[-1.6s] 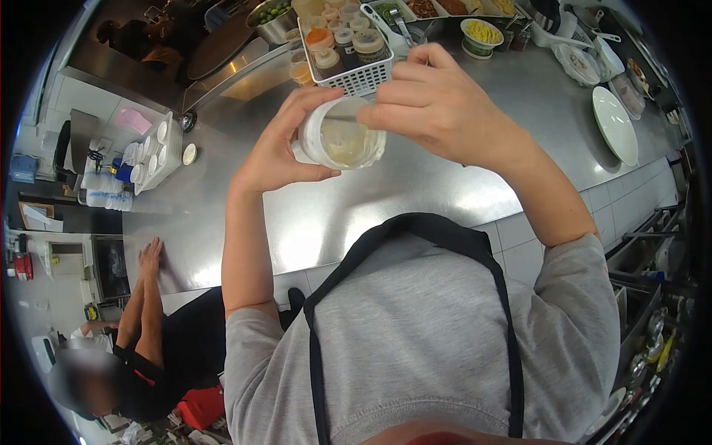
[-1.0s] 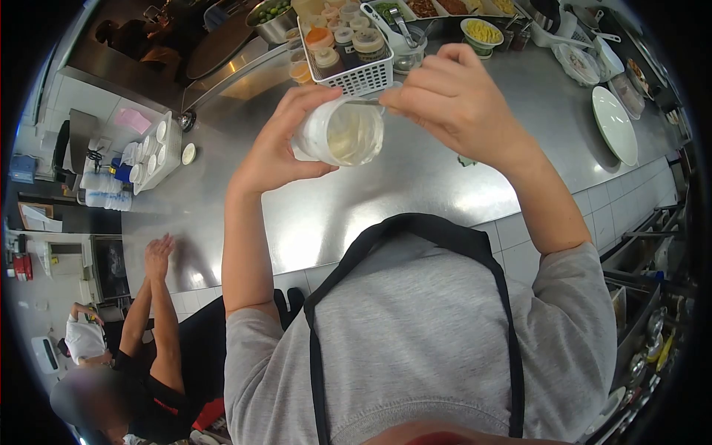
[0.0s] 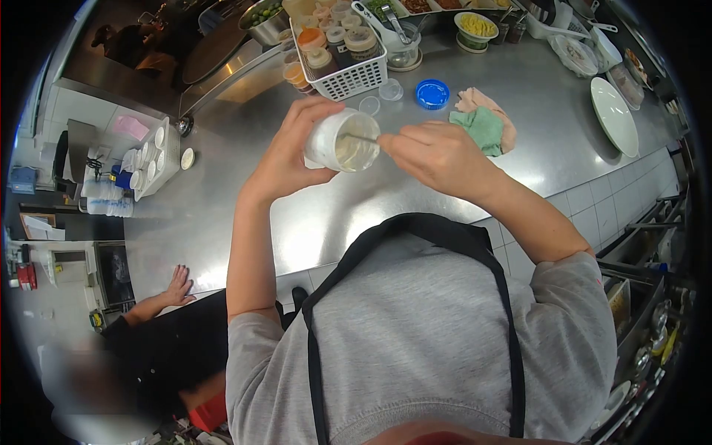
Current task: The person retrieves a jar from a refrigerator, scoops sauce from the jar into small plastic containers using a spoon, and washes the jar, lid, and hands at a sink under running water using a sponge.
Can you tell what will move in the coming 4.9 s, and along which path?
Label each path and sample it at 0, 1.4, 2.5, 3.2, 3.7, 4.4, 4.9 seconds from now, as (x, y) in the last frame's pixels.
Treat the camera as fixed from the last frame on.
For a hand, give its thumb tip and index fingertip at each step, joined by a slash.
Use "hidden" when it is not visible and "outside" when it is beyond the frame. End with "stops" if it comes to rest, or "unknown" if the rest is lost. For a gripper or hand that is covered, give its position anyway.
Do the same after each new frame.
translucent sauce jar: (343, 141) (351, 106) (316, 180) (341, 176) (328, 162) stops
long metal spoon: (366, 139) (408, 84) (404, 134) (398, 125) (407, 129) (412, 150) (413, 155)
small clear plastic cup: (390, 90) (390, 90) (390, 90) (378, 131) (388, 143) (394, 153) (393, 155)
left hand: (335, 172)/(342, 107) (363, 129)/(333, 97) (336, 197)/(302, 172) (364, 196)/(326, 165) (343, 199)/(342, 187) (406, 166)/(378, 129) (407, 164)/(372, 131)
right hand: (398, 155)/(391, 144) (430, 87)/(425, 92) (425, 139)/(423, 135) (418, 129)/(416, 124) (429, 128)/(422, 123) (434, 156)/(434, 153) (431, 168)/(433, 165)

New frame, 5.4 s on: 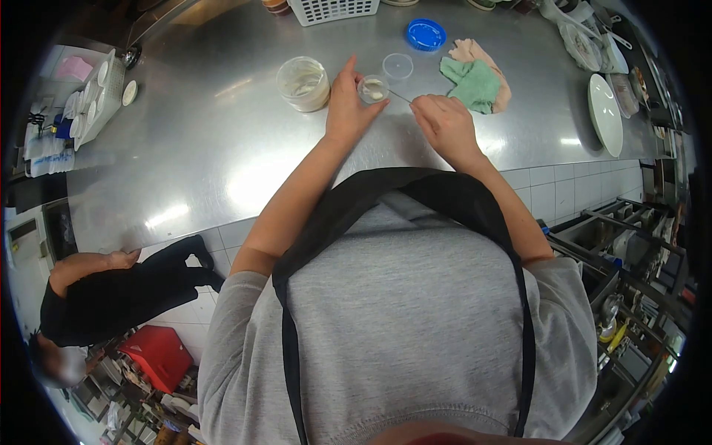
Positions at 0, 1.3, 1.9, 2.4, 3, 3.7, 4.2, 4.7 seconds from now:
translucent sauce jar: (304, 83) (300, 85) (301, 85) (345, 76) (361, 72) (356, 65) (302, 83) (307, 85)
long metal spoon: (398, 96) (357, 58) (399, 89) (381, 73) (387, 76) (384, 98) (401, 101) (407, 93)
small clear plastic cup: (374, 90) (388, 93) stops
left hand: (386, 102)/(351, 58) (329, 105)/(265, 73) (326, 102)/(266, 75) (336, 101)/(301, 45) (327, 99)/(328, 41) (326, 92)/(329, 50) (295, 104)/(266, 66) (299, 109)/(269, 71)
right hand: (415, 113)/(422, 114) (389, 63)/(394, 64) (418, 97)/(420, 95) (418, 85)/(421, 83) (407, 89)/(413, 92) (416, 113)/(414, 121) (420, 117)/(425, 117) (424, 115)/(429, 115)

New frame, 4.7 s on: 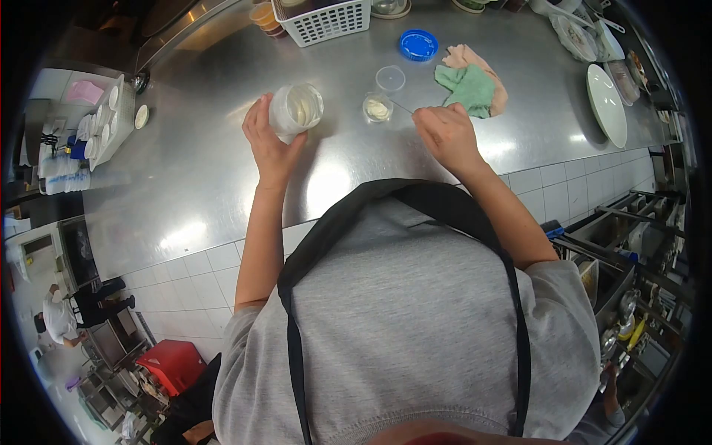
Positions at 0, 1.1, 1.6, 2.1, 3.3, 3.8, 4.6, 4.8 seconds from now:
translucent sauce jar: (296, 110) (324, 102) (306, 108) (320, 107) (328, 97) (311, 102) (341, 109) (340, 94)
long metal spoon: (399, 106) (394, 101) (401, 117) (383, 107) (391, 99) (406, 115) (365, 97) (360, 103)
left hand: (301, 129)/(267, 96) (323, 121)/(303, 83) (310, 126)/(282, 92) (325, 129)/(293, 86) (326, 120)/(309, 80) (313, 121)/(286, 84) (340, 140)/(327, 58) (336, 123)/(326, 46)
right hand: (418, 125)/(422, 125) (427, 115)/(425, 120) (423, 133)/(430, 133) (418, 125)/(423, 123) (423, 112)/(424, 119) (426, 132)/(432, 133) (401, 112)/(394, 110) (385, 113)/(385, 111)

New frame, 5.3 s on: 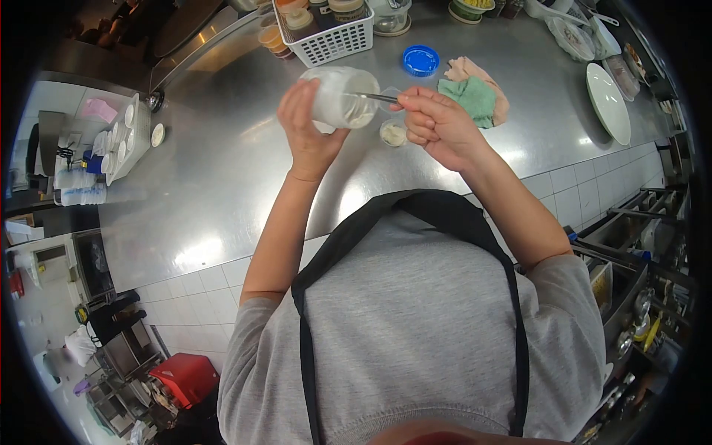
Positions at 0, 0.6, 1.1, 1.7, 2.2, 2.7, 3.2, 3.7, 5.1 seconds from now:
translucent sauce jar: (342, 98) (318, 111) (303, 121) (331, 126) (345, 122) (347, 120) (345, 117) hidden (310, 122)
long metal spoon: (377, 97) (418, 136) (417, 135) (409, 119) (369, 142) (381, 138) (392, 122) (393, 123) (418, 135)
right hand: (405, 97)/(402, 104) (440, 148)/(442, 146) (440, 147)/(441, 146) (444, 129)/(447, 130) (395, 147)/(399, 151) (403, 143)/(409, 150) (412, 136)/(415, 142) (409, 141)/(411, 146) (436, 156)/(443, 157)

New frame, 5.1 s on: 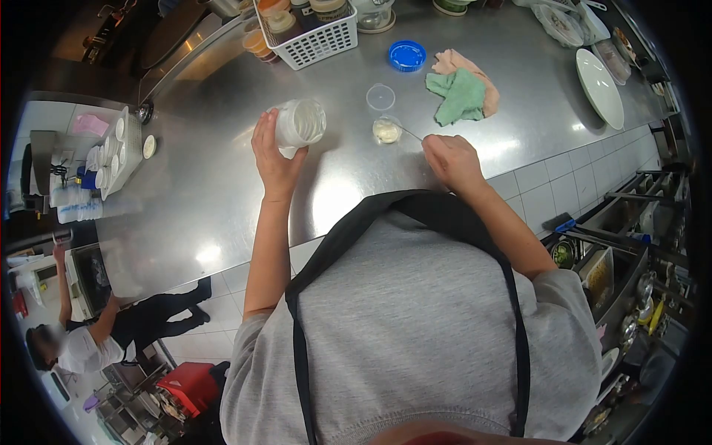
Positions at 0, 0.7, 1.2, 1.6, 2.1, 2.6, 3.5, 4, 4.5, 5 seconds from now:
translucent sauce jar: (298, 125) (326, 125) (341, 125) (344, 125) (342, 127) (341, 114) (319, 110) (283, 127) stops
long metal spoon: (407, 131) (398, 117) (350, 106) (356, 101) (354, 115) (378, 92) (400, 109) (413, 130) (417, 128) (321, 84)
left hand: (304, 143)/(274, 113) (341, 153)/(291, 99) (348, 167)/(303, 75) (350, 164)/(303, 73) (340, 164)/(338, 73) (338, 146)/(335, 67) (318, 135)/(302, 78) (309, 144)/(254, 124) (396, 164)/(338, 112) (401, 150)/(359, 105)
right hand: (427, 151)/(434, 152) (436, 130)/(438, 130) (380, 122)/(379, 113) (398, 122)/(397, 116) (392, 127)/(375, 123) (398, 107)/(404, 102) (429, 120)/(428, 126) (437, 140)/(437, 138) (442, 139)/(440, 134) (354, 81)/(356, 80)

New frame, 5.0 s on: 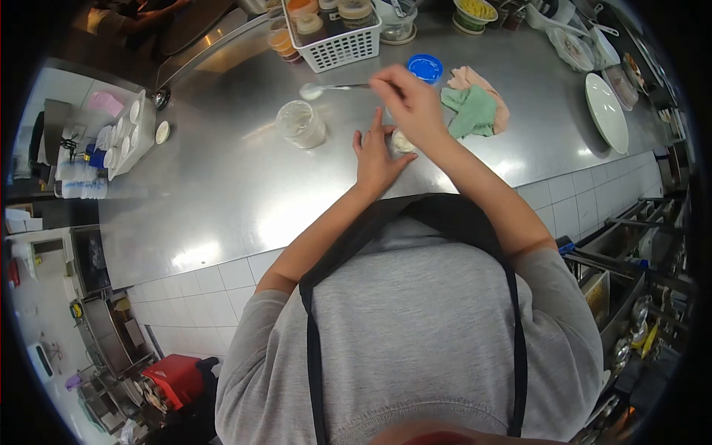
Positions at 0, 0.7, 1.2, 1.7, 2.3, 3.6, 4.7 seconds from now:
translucent sauce jar: (301, 125) (301, 125) (301, 125) (301, 125) (301, 125) (301, 125) (188, 319)
long metal spoon: (344, 87) (302, 126) (302, 126) (302, 126) (302, 126) (302, 126) (184, 316)
small clear plastic cup: (402, 141) (393, 132) (399, 128) (398, 126) (385, 85) hidden hidden
small clear plastic lid: (403, 101) (403, 101) (396, 126) (395, 122) (384, 87) hidden hidden
blue jar lid: (424, 69) (424, 69) (424, 69) (424, 69) (424, 69) (424, 69) (292, 126)
left hand: (413, 159)/(377, 111) (400, 155)/(368, 111) (394, 154)/(370, 96) (386, 124)/(369, 107) (381, 97)/(362, 69) (291, 137)/(263, 115) (200, 318)/(175, 322)
right hand: (377, 86)/(378, 86) (420, 64)/(426, 64) (390, 113)/(392, 124) (370, 103)/(383, 118) (366, 59)/(374, 81) (493, 107)/(489, 100) (283, 144)/(272, 112)

